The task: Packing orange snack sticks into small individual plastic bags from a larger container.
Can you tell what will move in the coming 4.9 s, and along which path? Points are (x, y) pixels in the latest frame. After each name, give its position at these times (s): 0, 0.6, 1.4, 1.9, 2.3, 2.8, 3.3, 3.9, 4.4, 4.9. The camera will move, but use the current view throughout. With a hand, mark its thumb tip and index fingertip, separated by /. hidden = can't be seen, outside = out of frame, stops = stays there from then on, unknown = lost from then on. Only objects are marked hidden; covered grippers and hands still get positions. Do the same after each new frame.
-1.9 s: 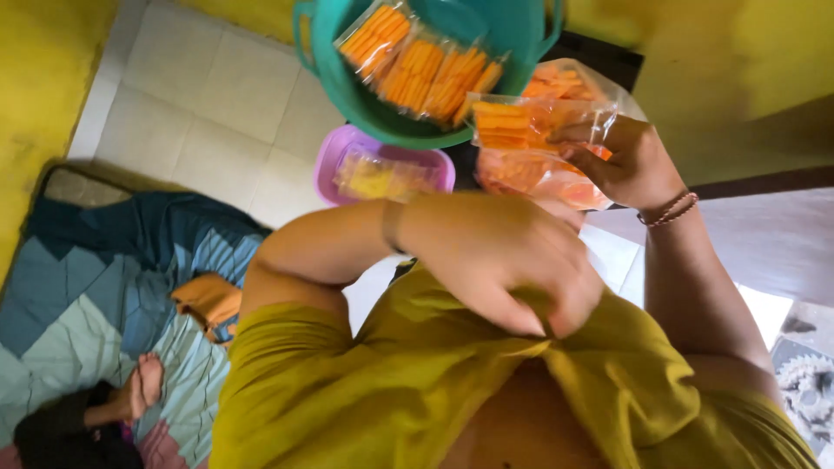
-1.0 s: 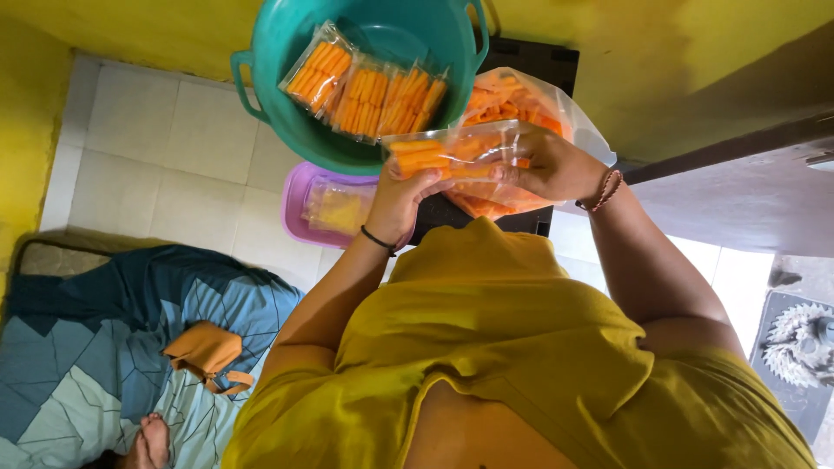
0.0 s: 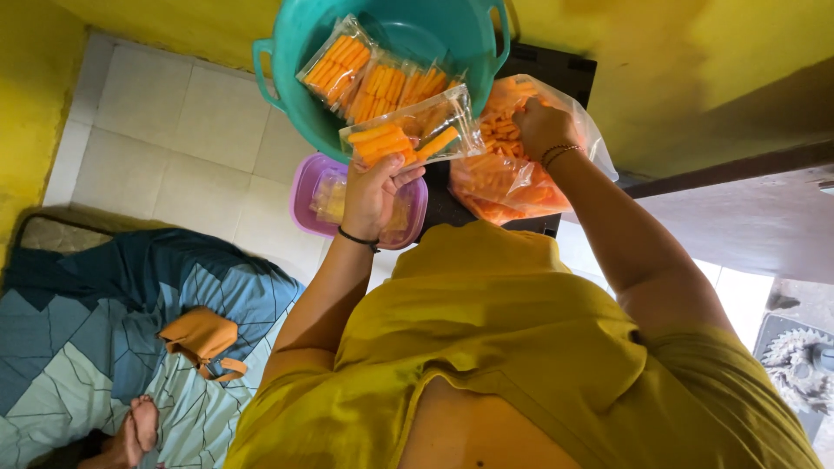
small clear plastic bag of snack sticks: (410, 133) (418, 140) (462, 156) (472, 152) (462, 147) (437, 135) (409, 133) (415, 122) (430, 129) (451, 142)
orange snack stick: (437, 143) (444, 147) (481, 168) (492, 169) (485, 164) (465, 151) (438, 146) (445, 139) (459, 146) hidden
orange snack stick: hidden (524, 116) (512, 153) (499, 160) (490, 153) (465, 141) (438, 136) (446, 127) (459, 135) hidden
orange snack stick: hidden hidden hidden hidden hidden hidden hidden (516, 102) (539, 108) (501, 129)
left hand: (403, 156)/(396, 135) (412, 161)/(413, 145) (449, 174)/(444, 156) (455, 172)/(451, 152) (448, 163)/(446, 146) (429, 154)/(430, 143) (405, 155)/(394, 138) (406, 145)/(405, 129) (418, 152)/(419, 134) (440, 161)/(432, 169)
right hand: (513, 117)/(524, 122) (532, 123)/(538, 116) (529, 152)/(535, 141) (523, 157)/(523, 157) (529, 150)/(525, 154) (556, 126)/(537, 122) (519, 144)/(516, 141) (539, 108)/(522, 95) (551, 107)/(575, 98) (517, 131)/(528, 126)

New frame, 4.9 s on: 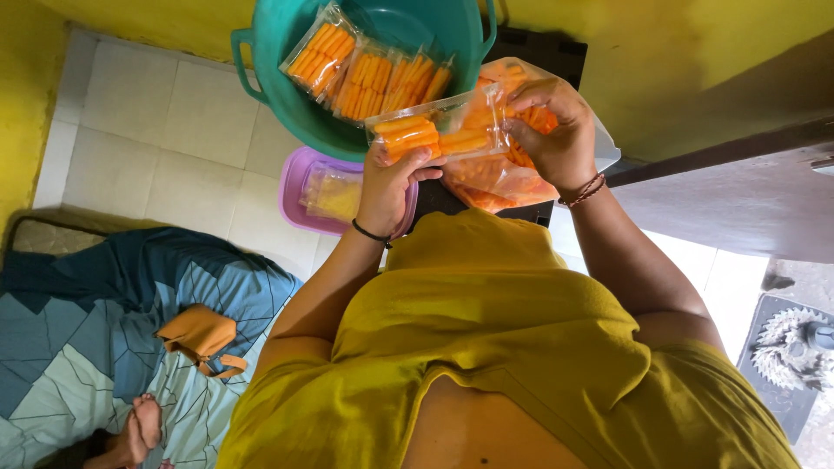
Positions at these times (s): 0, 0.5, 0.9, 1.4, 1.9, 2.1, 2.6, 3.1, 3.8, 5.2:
small clear plastic bag of snack sticks: (437, 130) (441, 133) (396, 118) (409, 141) (419, 140) (404, 125) (415, 127) (431, 139) (407, 129) (400, 122)
orange snack stick: (487, 115) (466, 132) (419, 114) (432, 137) (441, 137) (428, 123) (441, 126) hidden hidden hidden
orange snack stick: hidden hidden hidden hidden hidden hidden (493, 109) (463, 129) (432, 118) (415, 116)
left hand: (427, 149)/(419, 158) (431, 151)/(400, 166) (387, 138)/(376, 139) (406, 162)/(396, 149) (414, 162)/(406, 146) (398, 148)/(388, 136) (406, 146)/(384, 156) (420, 158)/(414, 144) (396, 148)/(401, 156) (390, 144)/(381, 137)
right hand: (504, 116)/(514, 111) (503, 126)/(491, 120) (516, 95)/(512, 99) (495, 104)/(497, 98) (497, 114)/(494, 108) (503, 108)/(496, 103) (509, 111)/(518, 99) (488, 127)/(488, 123) (521, 76)/(511, 72) (505, 116)/(500, 109)

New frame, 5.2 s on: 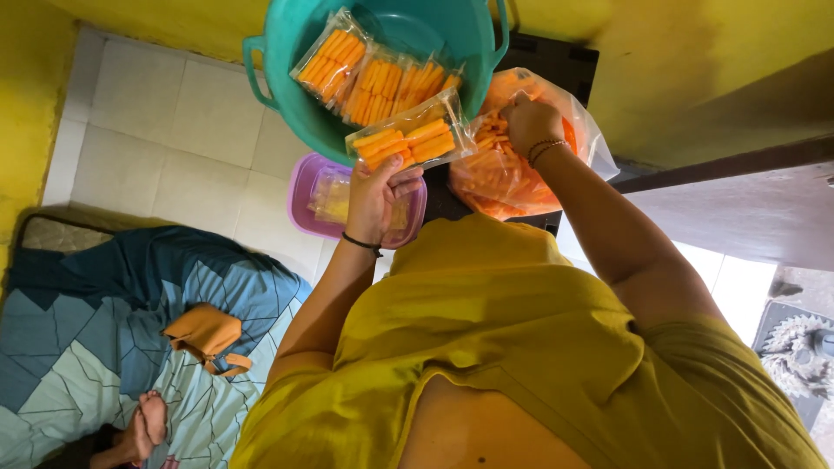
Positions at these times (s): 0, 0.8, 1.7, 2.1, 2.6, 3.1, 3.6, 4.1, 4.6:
small clear plastic bag of snack sticks: (409, 135) (435, 142) (455, 152) (438, 144) (417, 136) (418, 140) (402, 148) (409, 143) (428, 141)
orange snack stick: (425, 129) (454, 136) hidden hidden hidden hidden hidden hidden hidden
orange snack stick: hidden (505, 122) (479, 141) (459, 133) (434, 125) (435, 129) (420, 138) (430, 133) (452, 127)
orange snack stick: hidden hidden hidden hidden hidden hidden hidden (485, 136) (512, 130)
left hand: (400, 157)/(390, 149) (422, 161)/(421, 166) (438, 168)/(430, 162) (427, 164)/(430, 167) (407, 159)/(398, 155) (405, 161)/(407, 167) (388, 169)/(396, 164) (396, 162)/(397, 153) (424, 163)/(411, 147)
right hand: (514, 127)/(509, 120) (518, 126)/(536, 119) (509, 142)/(512, 137) (524, 127)/(509, 112) (517, 131)/(502, 125) (519, 129)/(504, 128) (507, 127)/(509, 131) (491, 137)/(503, 132) (521, 128)/(529, 116)

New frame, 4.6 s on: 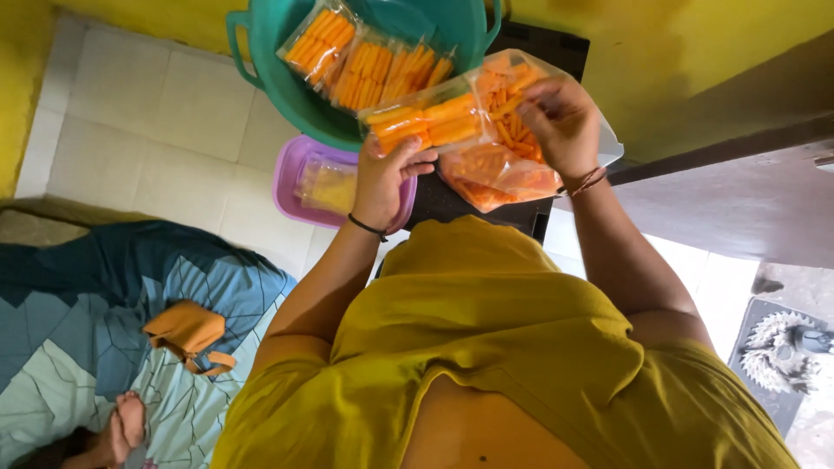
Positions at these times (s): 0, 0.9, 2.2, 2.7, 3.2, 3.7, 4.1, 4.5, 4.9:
small clear plastic bag of snack sticks: (424, 120) (425, 120) (450, 136) (448, 139) (436, 136) (433, 126) (440, 129) (455, 138) (458, 141)
orange snack stick: hidden hidden (476, 125) (470, 127) (458, 122) (454, 113) (462, 115) hidden hidden
orange snack stick: hidden hidden hidden hidden hidden hidden (520, 114) (511, 128) (511, 131)
left hand: (420, 141)/(406, 127) (421, 140)/(405, 134) (442, 156)/(428, 145) (440, 157)/(427, 152) (430, 157)/(419, 148) (427, 148)/(413, 140) (433, 150)/(419, 138) (446, 160)/(433, 146) (446, 161)/(436, 148)
right hand: (519, 104)/(526, 90) (491, 108)/(490, 98) (518, 133)/(518, 124) (533, 116)/(508, 123) (516, 146)/(501, 139) (533, 117)/(518, 111) (542, 119)/(537, 106) (533, 127)/(537, 108) (531, 131)/(538, 124)

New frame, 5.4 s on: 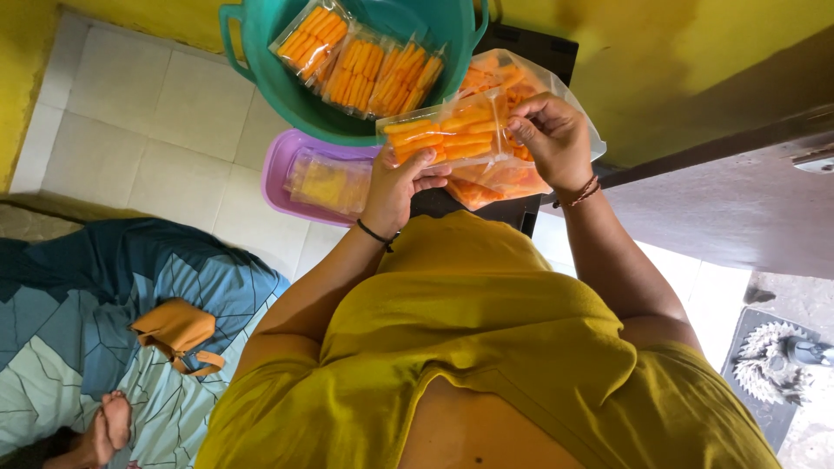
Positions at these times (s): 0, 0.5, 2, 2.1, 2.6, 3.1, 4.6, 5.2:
small clear plastic bag of snack sticks: (443, 133) (439, 134) (397, 119) (400, 118) (416, 124) (423, 125) (374, 118) (390, 117)
orange snack stick: hidden hidden hidden (497, 87) (483, 98) (476, 104) (384, 102) (406, 101)
left hand: (432, 153)/(424, 142) (429, 155)/(420, 142) (387, 139)/(390, 139) (390, 138)/(377, 146) (410, 142)/(380, 152) (418, 148)/(411, 135) (367, 140)/(368, 136) (382, 137)/(377, 142)
right hand: (508, 121)/(514, 116) (512, 134)/(499, 132) (502, 85)/(495, 94) (518, 77)/(517, 69) (510, 96)/(509, 94) (504, 100)/(504, 95) (492, 104)/(488, 105) (503, 95)/(491, 94)

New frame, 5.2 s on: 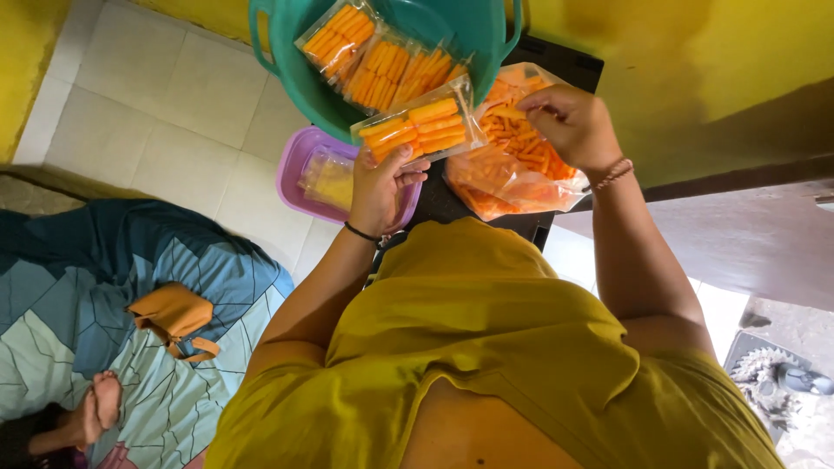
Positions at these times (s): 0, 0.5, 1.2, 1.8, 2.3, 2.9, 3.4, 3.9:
small clear plastic bag of snack sticks: (417, 125) (434, 139) (441, 138) (435, 134) (412, 128) (407, 127) (404, 130) (401, 122)
orange snack stick: (434, 109) (455, 123) hidden hidden hidden hidden hidden hidden
orange snack stick: (509, 113) (496, 133) (470, 139) hidden hidden hidden hidden hidden
left hand: (407, 145)/(401, 149) (425, 157)/(419, 152) (433, 162)/(421, 140) (428, 155)/(419, 137) (402, 147)/(401, 136) (400, 147)/(392, 136) (396, 154)/(389, 138) (393, 142)/(398, 141)
right hand: (533, 111)/(520, 109) (523, 124)/(512, 125) (507, 134)/(501, 122) (510, 130)/(485, 124) (518, 111)/(517, 130) (497, 116)/(499, 109) (505, 113)/(504, 109) (523, 107)/(505, 99)

